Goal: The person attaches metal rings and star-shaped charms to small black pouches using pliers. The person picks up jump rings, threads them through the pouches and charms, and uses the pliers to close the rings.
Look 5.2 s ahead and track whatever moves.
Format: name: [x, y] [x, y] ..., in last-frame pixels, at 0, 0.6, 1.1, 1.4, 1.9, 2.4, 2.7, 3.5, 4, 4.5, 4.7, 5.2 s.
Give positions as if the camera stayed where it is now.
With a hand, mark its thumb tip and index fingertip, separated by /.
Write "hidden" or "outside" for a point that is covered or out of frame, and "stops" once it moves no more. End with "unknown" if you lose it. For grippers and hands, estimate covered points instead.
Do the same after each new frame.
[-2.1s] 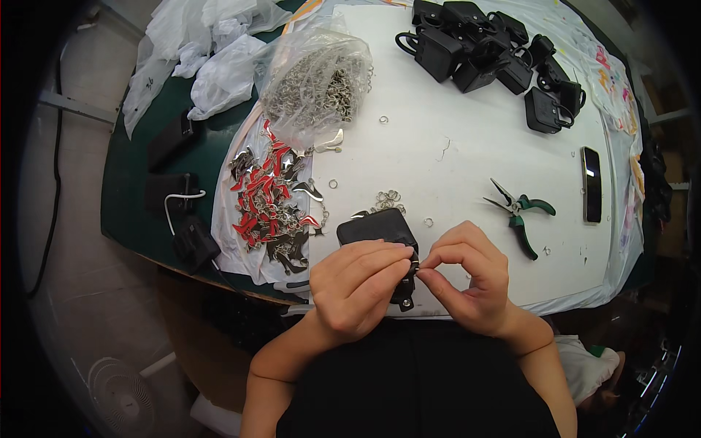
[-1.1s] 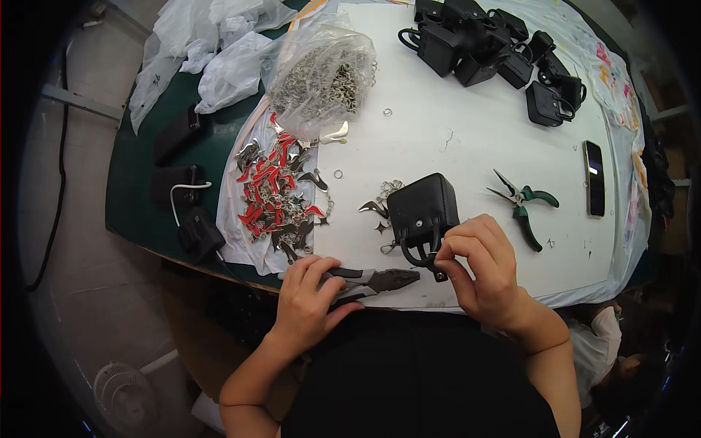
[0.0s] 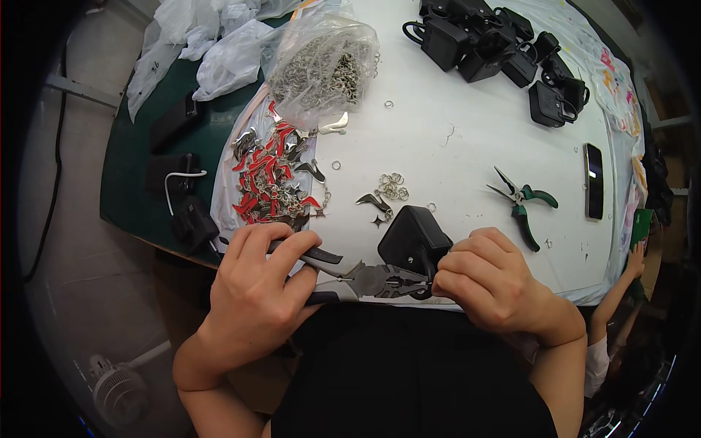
small black pouch: [415, 241] [404, 237] [392, 243] [390, 244] [397, 230] [377, 228] [373, 226] [390, 248] [400, 261] [387, 259] [382, 260] [370, 260]
grey-handled combination pliers: [345, 280] [330, 263] [314, 271] [314, 276] [314, 269] [310, 270] [312, 267] [351, 291] [346, 284] stops
green-handled needle-nose pliers: [519, 199] [519, 199] [494, 258] [480, 270] [478, 275] [483, 258] [476, 261] [498, 224] [506, 207] [502, 200] stops
left hand: [307, 301]/[300, 279] [301, 279]/[304, 239] [289, 280]/[291, 247] [286, 285]/[288, 251] [292, 278]/[289, 236] [294, 280]/[285, 249] [297, 280]/[289, 247] [357, 300]/[345, 273] [401, 264]/[397, 247] [392, 257]/[392, 238] [381, 248]/[383, 235] [354, 244]/[363, 235]
right hand: [447, 288]/[442, 276] [513, 226]/[535, 178] [496, 284]/[505, 233] [490, 289]/[497, 231] [472, 307]/[482, 251] [484, 281]/[496, 230] [466, 297]/[481, 244] unknown

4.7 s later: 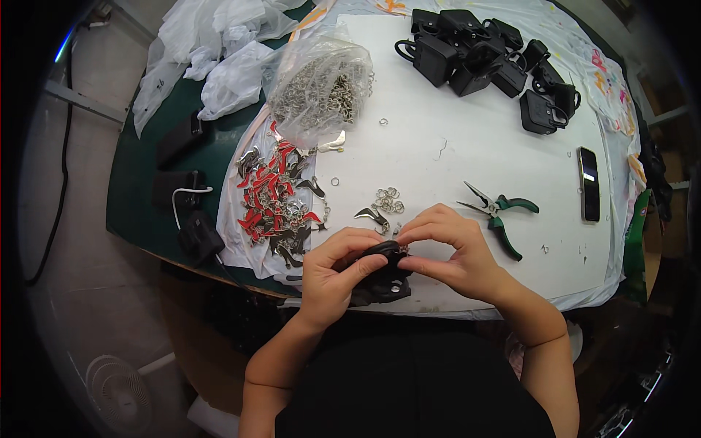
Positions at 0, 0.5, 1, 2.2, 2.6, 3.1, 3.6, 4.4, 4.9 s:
small black pouch: [380, 269] [368, 269] [212, 354] hidden hidden hidden hidden hidden hidden
small white plastic bag: [235, 81] [235, 81] [235, 81] [240, 75] [236, 68] [425, 193] [458, 172] [419, 175] [424, 162]
silver jump ring: [426, 218] [426, 217] [437, 221] [480, 212] [500, 198] [489, 181] [482, 188] hidden hidden
left hand: [379, 259]/[381, 246] [352, 254]/[361, 246] [208, 347]/[210, 338] [249, 108]/[224, 66] [228, 85]/[220, 84] [423, 176]/[411, 162] [466, 167]/[463, 154] [432, 127]/[440, 138] [394, 148]/[403, 127]
right hand: [408, 256]/[405, 241] [431, 220]/[431, 210] [443, 226]/[439, 222] [486, 217]/[485, 211] [504, 203]/[505, 198] [494, 184]/[494, 182] [482, 189]/[482, 185] [482, 188]/[484, 175] [482, 160]/[471, 152]

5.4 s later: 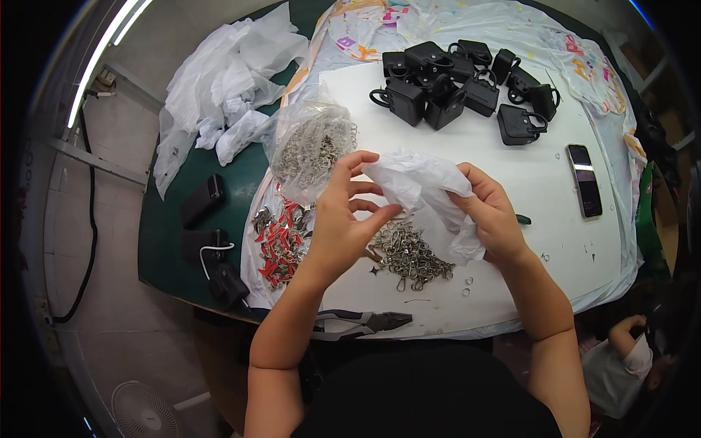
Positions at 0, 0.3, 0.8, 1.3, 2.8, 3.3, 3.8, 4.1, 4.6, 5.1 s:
small white plastic bag: [429, 197] [438, 202] [457, 206] [493, 223] [306, 78] stops
rolled white plastic bag: [241, 136] [241, 136] [241, 136] [241, 136] [246, 172] [239, 173] stops
silver jump ring: [370, 170] [370, 170] [370, 170] [370, 170] [370, 170] [370, 170] [379, 195] [416, 215] [440, 218] [448, 220]
left hand: [395, 206]/[374, 160] [379, 180]/[387, 167] [433, 198]/[421, 187] [409, 231]/[399, 182] [240, 196]/[231, 170] [364, 198]/[370, 183] [375, 196]/[375, 189] [410, 220]/[415, 212] [421, 223]/[415, 209] [400, 235]/[400, 221]
right hand: [452, 187]/[439, 184] [458, 189]/[446, 178] [466, 214]/[465, 167] [487, 179]/[480, 214] [498, 198]/[491, 194] [438, 207]/[435, 203] [402, 203]/[400, 198] [424, 217]/[422, 210] [445, 219]/[444, 218] [452, 217]/[447, 218]

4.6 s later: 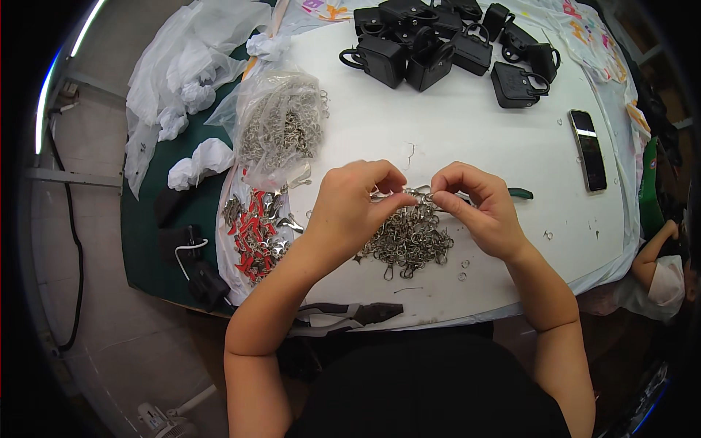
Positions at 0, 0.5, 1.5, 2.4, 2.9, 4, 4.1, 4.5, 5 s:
small black pouch: [381, 61] [381, 61] [381, 61] [381, 61] [381, 61] [392, 255] [393, 262] [387, 272] [442, 241]
silver jump ring: [430, 197] [439, 199] [408, 224] [416, 247] [454, 210] [438, 265] [436, 274] [427, 288] hidden
left hand: [407, 203]/[400, 185] [385, 215]/[383, 199] [383, 221]/[378, 197] [409, 250]/[412, 235] [412, 158]/[416, 104] [370, 230]/[403, 234] [376, 233]/[403, 241] [380, 244]/[392, 252] [526, 137]/[505, 94]
right hand: [436, 198]/[435, 196] [444, 196]/[438, 196] [414, 233]/[407, 229] [422, 250]/[427, 247] [455, 213]/[458, 208] [439, 265]/[445, 258] [440, 273]/[446, 266] [432, 288]/[430, 280] [476, 267]/[478, 259]

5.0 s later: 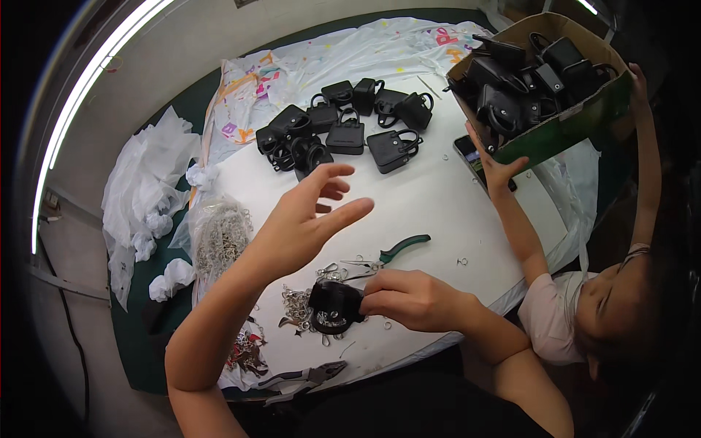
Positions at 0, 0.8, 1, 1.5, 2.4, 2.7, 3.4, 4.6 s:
small black pouch: [335, 303] [369, 296] [371, 293] [383, 298] [300, 347] [311, 357] [330, 360] [330, 360]
green cardboard box: [539, 90] [319, 88] [264, 125] [502, 56] [518, 203] stops
silver jump ring: hidden hidden hidden hidden hidden hidden [340, 345] [342, 372]
left hand: [364, 204]/[351, 173] [393, 147]/[388, 129] [294, 162]/[289, 141] [516, 150]/[526, 127] [314, 356]/[278, 299] [329, 374]/[284, 331] [323, 389]/[292, 372] [289, 410]/[268, 403]
right hand: [376, 315]/[369, 308] [397, 309]/[391, 305] [395, 305]/[391, 301] [406, 310]/[401, 307] [325, 335]/[316, 330] [331, 348]/[323, 343] [343, 348]/[343, 345] [346, 373]/[341, 366]

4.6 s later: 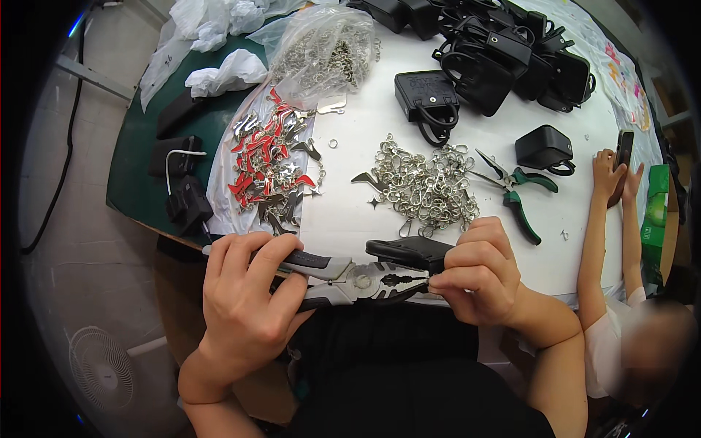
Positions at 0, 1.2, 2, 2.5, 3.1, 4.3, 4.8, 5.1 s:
grey-handled combination pliers: [340, 281] [298, 277] [293, 276] [335, 264] stops
green-handled needle-nose pliers: [512, 186] [466, 292] [491, 290] [484, 291] [541, 202] stops
small black pouch: [411, 261] [383, 270] [404, 277] [404, 279] [376, 253] stops
silver jump ring: [427, 285] [388, 285] hidden hidden hidden hidden hidden hidden
silver jump ring: hidden [489, 159] [489, 159] [489, 159] [489, 159] [433, 196] [426, 209] [423, 209]
metal charm with star and chain: hidden hidden hidden hidden hidden [344, 159] [400, 194] [406, 211]
left hand: [304, 305]/[287, 284] [280, 290]/[272, 247] [304, 296]/[273, 251] [388, 316]/[384, 256] [346, 268]/[379, 207] [331, 170]/[333, 162] [386, 201]/[387, 191] [395, 219]/[398, 208]
right hand: [423, 288]/[437, 275] [465, 318]/[489, 263] [492, 316]/[515, 257] [483, 317]/[496, 261] [497, 173]/[500, 161] [437, 201]/[435, 190] [429, 213]/[426, 202] [429, 215]/[427, 203]

